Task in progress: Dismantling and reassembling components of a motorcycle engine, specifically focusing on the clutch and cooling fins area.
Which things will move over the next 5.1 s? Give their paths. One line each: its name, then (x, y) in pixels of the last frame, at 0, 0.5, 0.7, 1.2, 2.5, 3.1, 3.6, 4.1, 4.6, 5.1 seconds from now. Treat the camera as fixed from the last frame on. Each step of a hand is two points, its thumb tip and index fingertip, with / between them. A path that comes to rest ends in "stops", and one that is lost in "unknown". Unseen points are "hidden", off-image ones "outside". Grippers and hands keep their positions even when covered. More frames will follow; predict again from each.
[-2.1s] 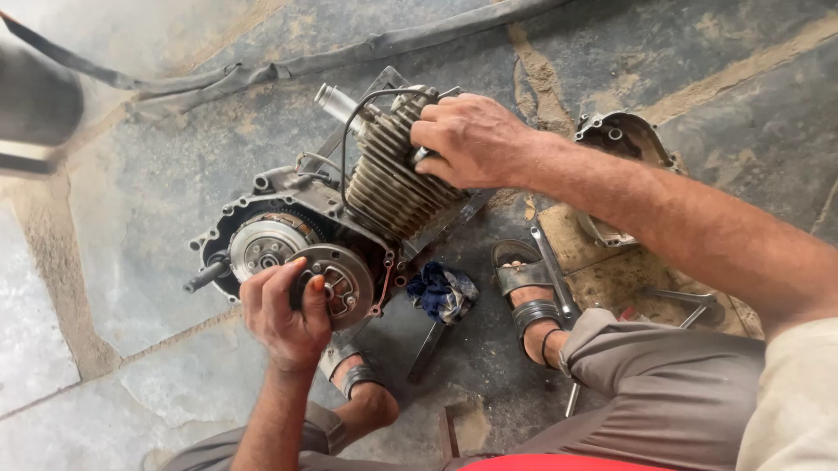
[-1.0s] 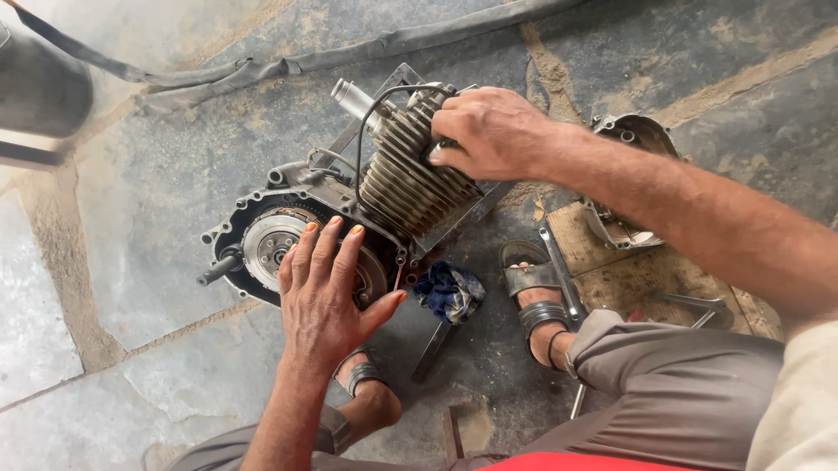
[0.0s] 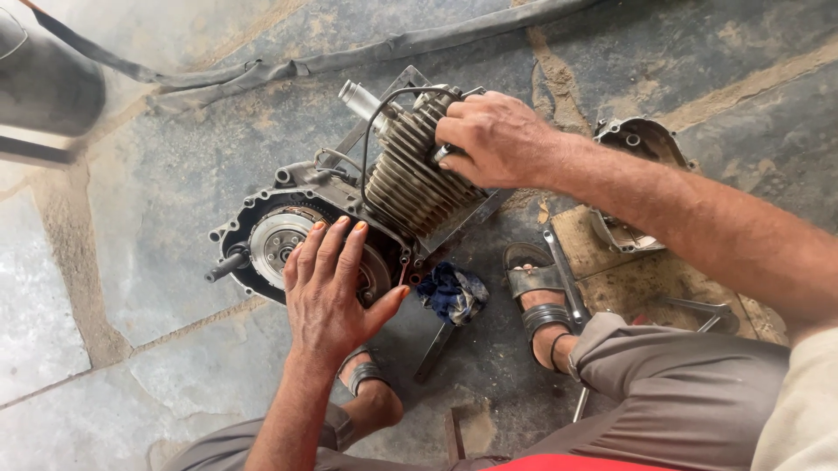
right hand: (441, 163)/(452, 147) (445, 151)/(455, 150) (433, 155)/(460, 151) (429, 157)/(454, 148) (437, 161)/(462, 148) (433, 160)/(466, 146) (436, 160)/(470, 151) (434, 167)/(464, 152) stops

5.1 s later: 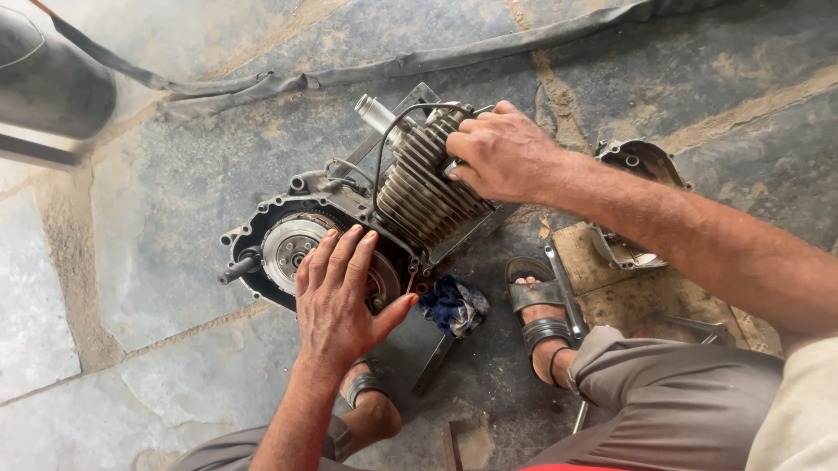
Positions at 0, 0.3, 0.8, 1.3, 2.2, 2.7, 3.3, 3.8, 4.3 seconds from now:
spark plug: (453, 165) (451, 170) (449, 170) (451, 168) (455, 171) (454, 177) (457, 146) stops
left hand: (411, 299)/(370, 234) (413, 300)/(370, 235) (412, 299)/(370, 236) (412, 299)/(368, 234) (408, 304)/(366, 242) (403, 317)/(355, 255) (227, 279)/(219, 251) (289, 334)/(271, 316) (342, 338)/(299, 297)
right hand: (451, 177)/(467, 163) (448, 169)/(468, 165) (456, 164)/(466, 164) (449, 174)/(465, 165) (461, 171)/(471, 172) (454, 180)/(461, 174) (427, 271)/(439, 222) (517, 263)/(518, 247) (589, 241)/(597, 236)

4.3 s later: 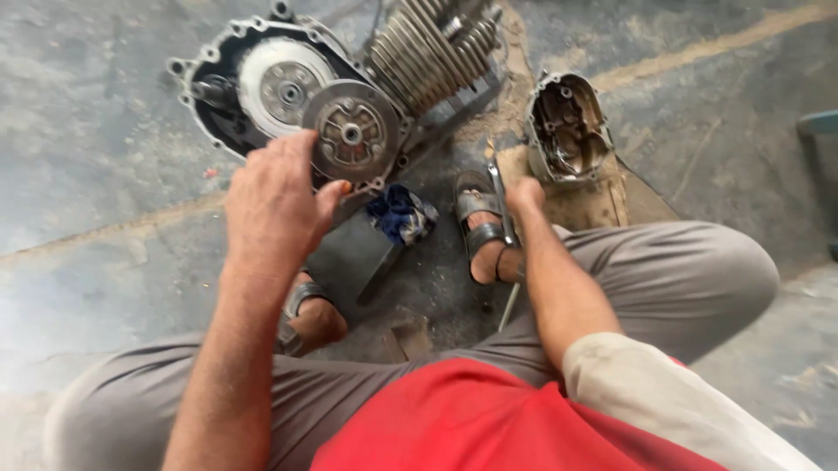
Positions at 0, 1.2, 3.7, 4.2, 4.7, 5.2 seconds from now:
ring spanner: hidden hidden (606, 72) (525, 138) (489, 166) (461, 189)
left hand: (343, 194)/(304, 139) (373, 126)/(349, 95) (381, 154)/(391, 134) unknown
right hand: (510, 189)/(515, 186) (499, 212)/(507, 208) (609, 87)/(592, 101) (527, 110)/(507, 134) (485, 137)/(473, 152) (451, 160)/(448, 185)

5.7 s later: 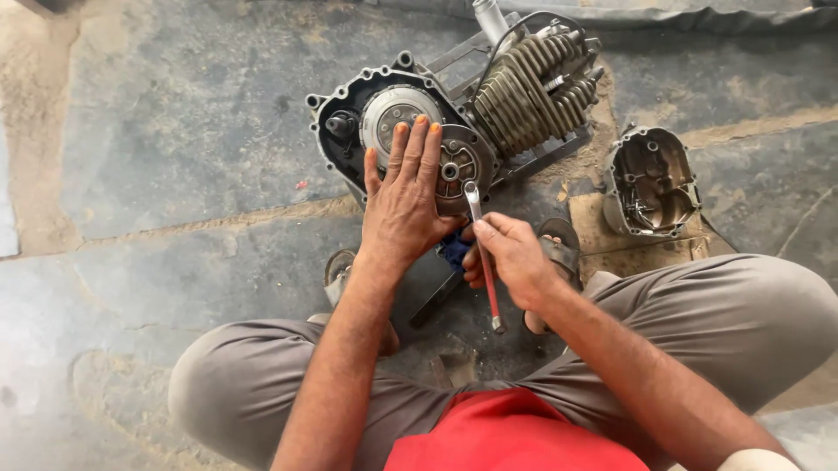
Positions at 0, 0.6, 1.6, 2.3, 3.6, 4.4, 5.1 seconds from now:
ring spanner: (486, 258) (513, 232) (544, 153) (536, 157) (492, 232) (494, 195) (493, 190)
left hand: (458, 220)/(430, 127) (458, 210)/(448, 128) (450, 201)/(438, 162) (428, 182)/(425, 167) (432, 192)/(414, 173) (430, 202)/(405, 182) (425, 202)/(405, 185)
right hand: (479, 224)/(467, 240) (484, 220)/(489, 237) (502, 184)/(511, 170) (498, 172)/(511, 174) (463, 221)/(475, 232) (475, 199)/(486, 197) (486, 195)/(496, 187)

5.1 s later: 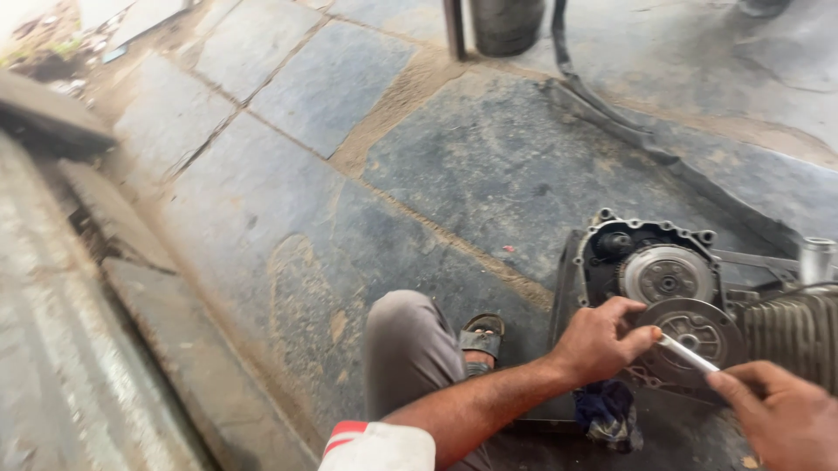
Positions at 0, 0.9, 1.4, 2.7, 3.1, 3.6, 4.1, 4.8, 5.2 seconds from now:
ring spanner: (723, 379) (661, 415) (703, 418) (725, 391) (709, 387) (703, 396) (769, 368) (802, 359) (731, 400)
left hand: (656, 336)/(641, 307) (658, 315)/(656, 305) (664, 334)/(655, 307) (713, 389)/(686, 275) (700, 394)/(692, 277) (699, 373)/(717, 287) (686, 378)/(734, 306) (687, 390)/(701, 288) (686, 395)/(677, 279)
right hand: (712, 378)/(727, 379) (664, 406)/(655, 408) (689, 400)/(679, 409) (723, 377)/(709, 393) (713, 376)/(696, 393) (695, 370)/(683, 395) (754, 359)/(768, 376) (788, 345)/(791, 354) (738, 386)/(721, 391)

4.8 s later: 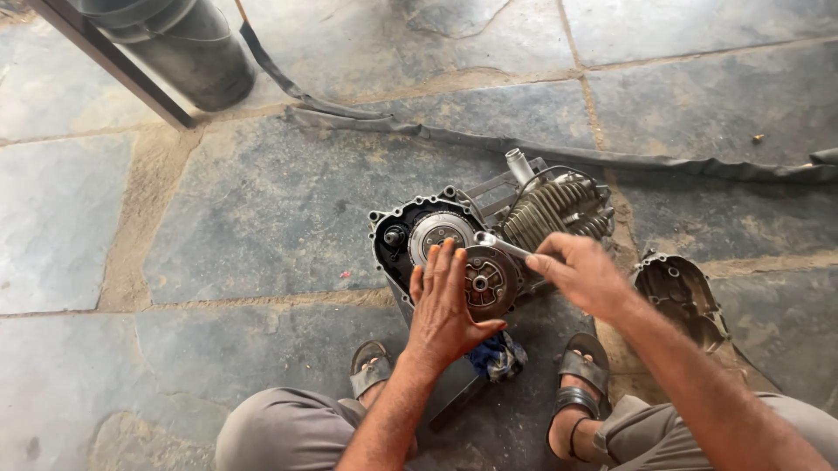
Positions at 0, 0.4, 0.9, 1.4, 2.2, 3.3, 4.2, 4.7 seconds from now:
ring spanner: (542, 264) (523, 322) (490, 333) (547, 266) (507, 330) (547, 241) (534, 284) (532, 286)
left hand: (501, 329)/(463, 250) (501, 334)/(446, 252) (498, 320)/(448, 252) (500, 334)/(449, 251) (466, 306)/(466, 287) (472, 282)/(466, 256) (476, 271)/(471, 257) (482, 263)/(471, 259)
right hand: (530, 260)/(536, 264) (520, 310)/(516, 318) (489, 319)/(482, 329) (532, 273)/(539, 277) (503, 318)/(497, 326) (523, 254)/(531, 246) (525, 284)/(530, 285) (530, 281)/(525, 293)

